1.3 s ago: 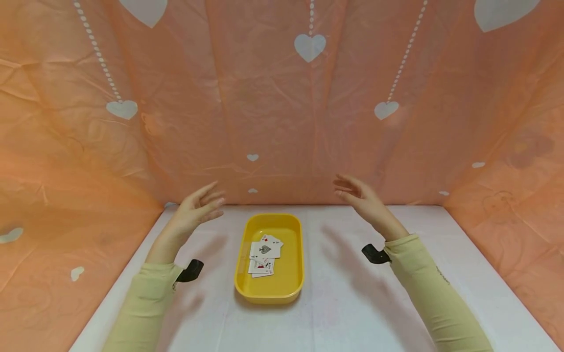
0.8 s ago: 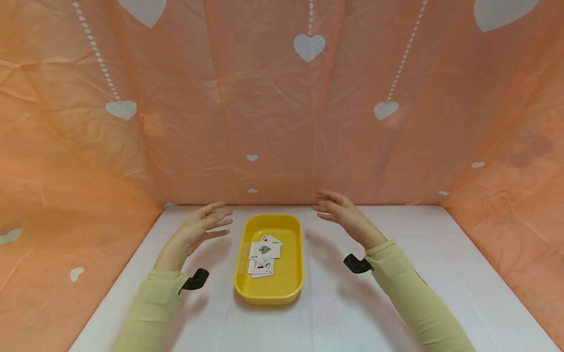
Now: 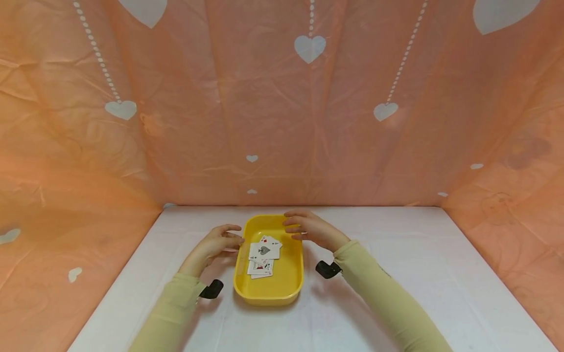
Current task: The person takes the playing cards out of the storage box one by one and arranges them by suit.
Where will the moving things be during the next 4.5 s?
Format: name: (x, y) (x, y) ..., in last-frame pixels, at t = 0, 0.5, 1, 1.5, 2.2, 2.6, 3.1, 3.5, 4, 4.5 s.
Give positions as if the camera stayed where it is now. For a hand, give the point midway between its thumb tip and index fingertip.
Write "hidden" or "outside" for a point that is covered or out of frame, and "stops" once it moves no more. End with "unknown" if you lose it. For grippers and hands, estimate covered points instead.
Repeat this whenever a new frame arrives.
ace of spades card: (264, 251) (264, 251) (264, 251) (262, 248) (259, 252) (256, 249) (285, 209) (314, 212) (316, 230) (316, 233)
right hand: (282, 219) (275, 226) (274, 229) (270, 234) (264, 247) (264, 243) (292, 216) (318, 220) (322, 235) (322, 237)

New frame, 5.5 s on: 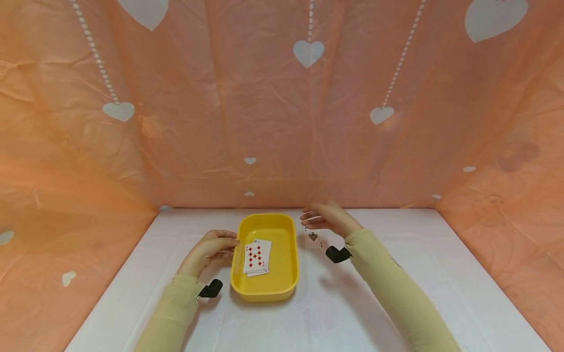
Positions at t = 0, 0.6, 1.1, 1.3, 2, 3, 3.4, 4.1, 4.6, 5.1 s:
nine of diamonds card: (255, 257) (255, 257) (255, 257) (255, 257) (251, 258) (255, 261) (256, 255) (257, 254) (283, 232) (324, 225)
right hand: (301, 211) (265, 226) (263, 238) (262, 239) (256, 246) (259, 252) (260, 245) (258, 242) (284, 220) (325, 215)

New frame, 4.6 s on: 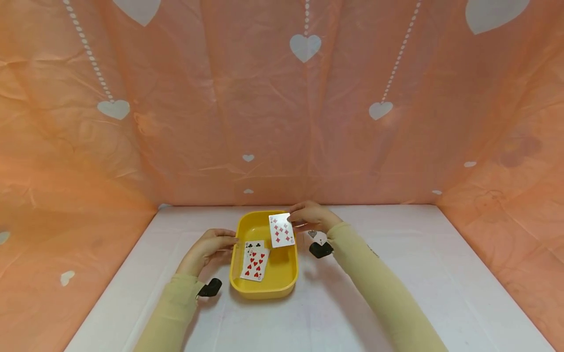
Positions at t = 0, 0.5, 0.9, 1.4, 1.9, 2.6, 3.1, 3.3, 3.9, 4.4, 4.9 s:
nine of diamonds card: (281, 230) (323, 222) (334, 231) stops
eight of hearts card: (255, 265) (255, 265) (255, 265) (255, 265) (255, 265) (255, 265) (255, 265) (255, 265) (255, 265) (250, 276) (255, 277)
right hand: (283, 218) (324, 212) (337, 220) (337, 223) (338, 224) (320, 199) (280, 203) (267, 214) (259, 242) (255, 254) (255, 261)

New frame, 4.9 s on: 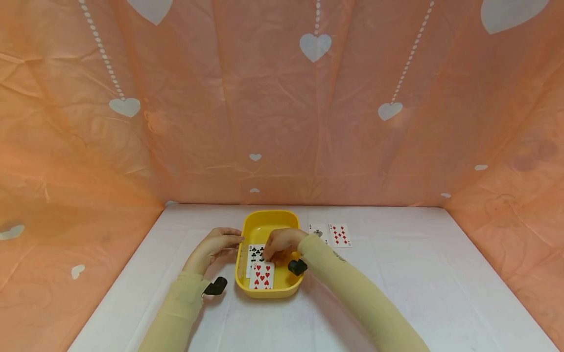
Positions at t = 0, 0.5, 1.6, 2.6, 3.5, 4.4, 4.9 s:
eight of hearts card: (262, 276) (263, 273) (273, 243) (357, 229) (364, 234) stops
right hand: (260, 260) (262, 261) (274, 231) (353, 219) (365, 224) (366, 226) (366, 214)

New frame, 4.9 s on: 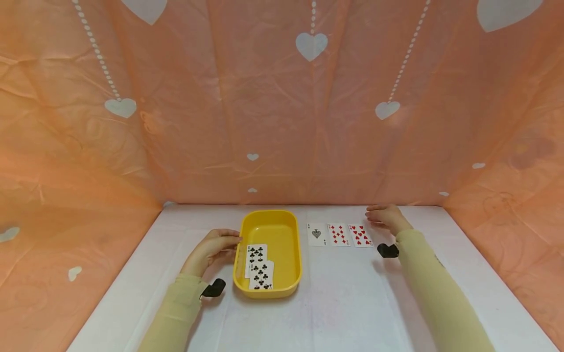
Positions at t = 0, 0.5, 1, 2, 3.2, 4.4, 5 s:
eight of clubs card: (262, 276) (262, 276) (262, 276) (262, 276) (261, 273) (259, 256) (287, 230)
right hand: (364, 213) (337, 196) (293, 200) (259, 249) (261, 262) (261, 243) (289, 220)

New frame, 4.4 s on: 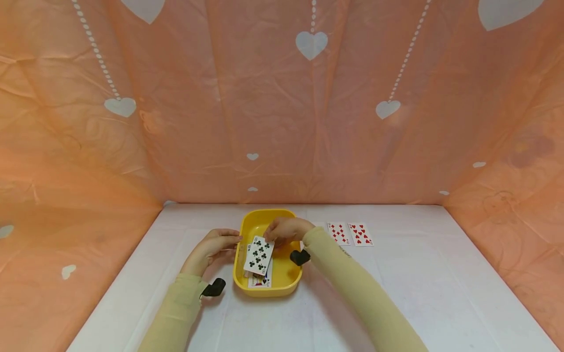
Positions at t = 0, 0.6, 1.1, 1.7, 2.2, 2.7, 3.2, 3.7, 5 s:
eight of clubs card: (259, 255) (287, 230) (343, 219) (381, 228) (384, 232) stops
right hand: (262, 243) (289, 219) (342, 209) (382, 217) (386, 224) (386, 225) (390, 224) (367, 200) (260, 238)

